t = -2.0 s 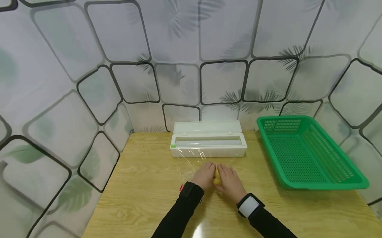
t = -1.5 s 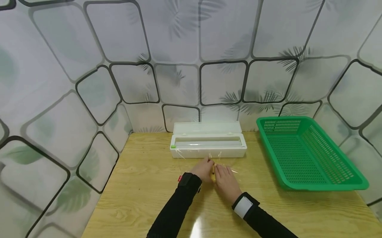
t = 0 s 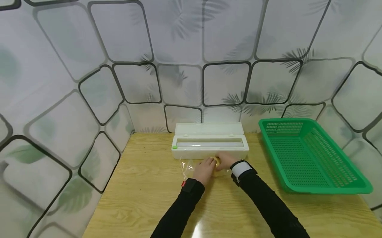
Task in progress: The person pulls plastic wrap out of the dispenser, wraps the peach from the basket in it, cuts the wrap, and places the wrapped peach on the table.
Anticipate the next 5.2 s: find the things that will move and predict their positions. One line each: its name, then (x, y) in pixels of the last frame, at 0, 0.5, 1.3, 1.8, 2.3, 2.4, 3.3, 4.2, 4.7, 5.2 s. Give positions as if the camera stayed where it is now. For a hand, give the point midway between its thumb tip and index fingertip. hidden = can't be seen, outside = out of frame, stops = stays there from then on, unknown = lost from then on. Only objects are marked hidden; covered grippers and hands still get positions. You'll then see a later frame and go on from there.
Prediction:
left hand: (213, 165) (213, 161) (213, 163) (213, 165) (213, 164) (213, 164) (212, 165) (211, 165) (200, 156) (178, 147)

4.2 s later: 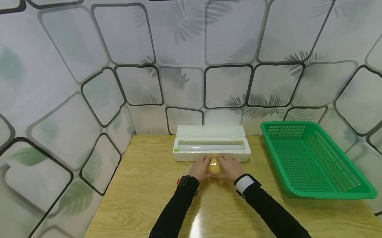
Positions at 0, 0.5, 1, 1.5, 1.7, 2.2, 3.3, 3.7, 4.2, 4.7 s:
clear plastic wrap sheet: (214, 167) (209, 169) (207, 170) (207, 170) (207, 169) (205, 169) (222, 168) stops
small green slide cutter: (176, 149) (176, 149) (176, 149) (176, 149) (176, 149) (176, 149) (178, 150) (178, 150) (181, 150) (187, 150)
left hand: (213, 167) (201, 158) (180, 149) (179, 151) stops
right hand: (215, 167) (216, 167) (217, 168) (216, 169) (216, 168) (209, 161) (177, 154) (179, 154) (181, 154) (188, 153)

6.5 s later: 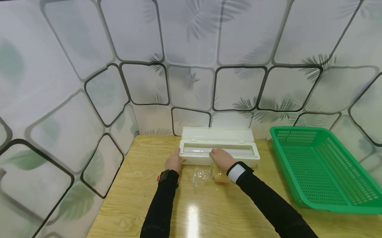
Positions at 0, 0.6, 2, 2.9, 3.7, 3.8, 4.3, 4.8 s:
small green slide cutter: (213, 153) (219, 153) (236, 154) (251, 155) (256, 156) stops
left hand: (183, 154) (183, 154) (182, 153) (182, 154) (181, 154) (182, 154) (179, 152) (211, 156)
right hand: (214, 156) (219, 156) (237, 159) (252, 159) (257, 159) (257, 159) (254, 159) (232, 158)

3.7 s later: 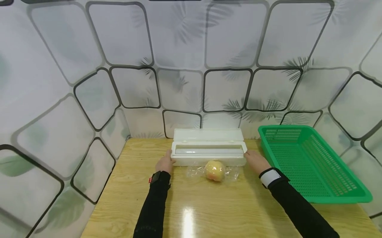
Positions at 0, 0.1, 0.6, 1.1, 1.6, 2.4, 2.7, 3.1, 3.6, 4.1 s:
clear plastic wrap sheet: (214, 173) (214, 173) (214, 173) (214, 173) (220, 173) (220, 178) (219, 179) (214, 180) (215, 172) (216, 170)
left hand: (174, 155) (174, 155) (171, 153) (203, 156) (214, 163) (215, 172) (216, 178) (214, 182) (210, 181) (209, 163)
right hand: (246, 158) (246, 157) (243, 158) (223, 158) (221, 158) (221, 162) (214, 171) (214, 179) (215, 172) (214, 166)

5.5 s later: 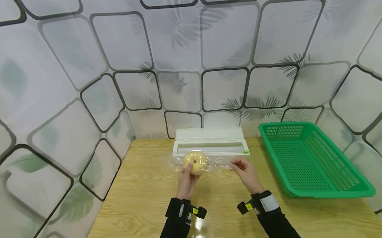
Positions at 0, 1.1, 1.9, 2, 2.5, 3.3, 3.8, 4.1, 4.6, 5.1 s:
yellow-pink peach: (195, 162) (194, 163) (194, 164) (194, 164) (198, 163) (208, 165) (208, 165) (209, 167) (212, 172) (208, 168)
left hand: (194, 163) (193, 163) (193, 164) (193, 163) (198, 163) (211, 166) (209, 165) (211, 168) (213, 171) (207, 166)
right hand: (230, 164) (229, 167) (225, 167) (226, 167) (229, 166) (215, 169) (216, 172) (218, 171) (217, 166) (222, 157)

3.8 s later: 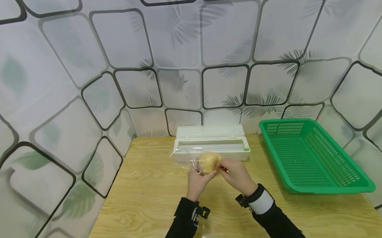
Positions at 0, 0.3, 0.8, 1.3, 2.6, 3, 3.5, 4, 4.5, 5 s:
yellow-pink peach: (209, 163) (210, 165) (212, 169) (208, 165) (210, 166) (213, 171) (214, 170) (211, 164) (216, 160) (215, 166)
clear plastic wrap sheet: (199, 161) (201, 161) (205, 159) (200, 160) (202, 165) (206, 170) (207, 168) (200, 161) (214, 152) (225, 171)
left hand: (210, 163) (212, 165) (213, 168) (208, 164) (209, 163) (211, 169) (214, 167) (209, 165) (202, 161) (205, 161)
right hand: (216, 169) (218, 168) (217, 163) (222, 154) (216, 163) (213, 171) (214, 162) (221, 158) (226, 160) (223, 162)

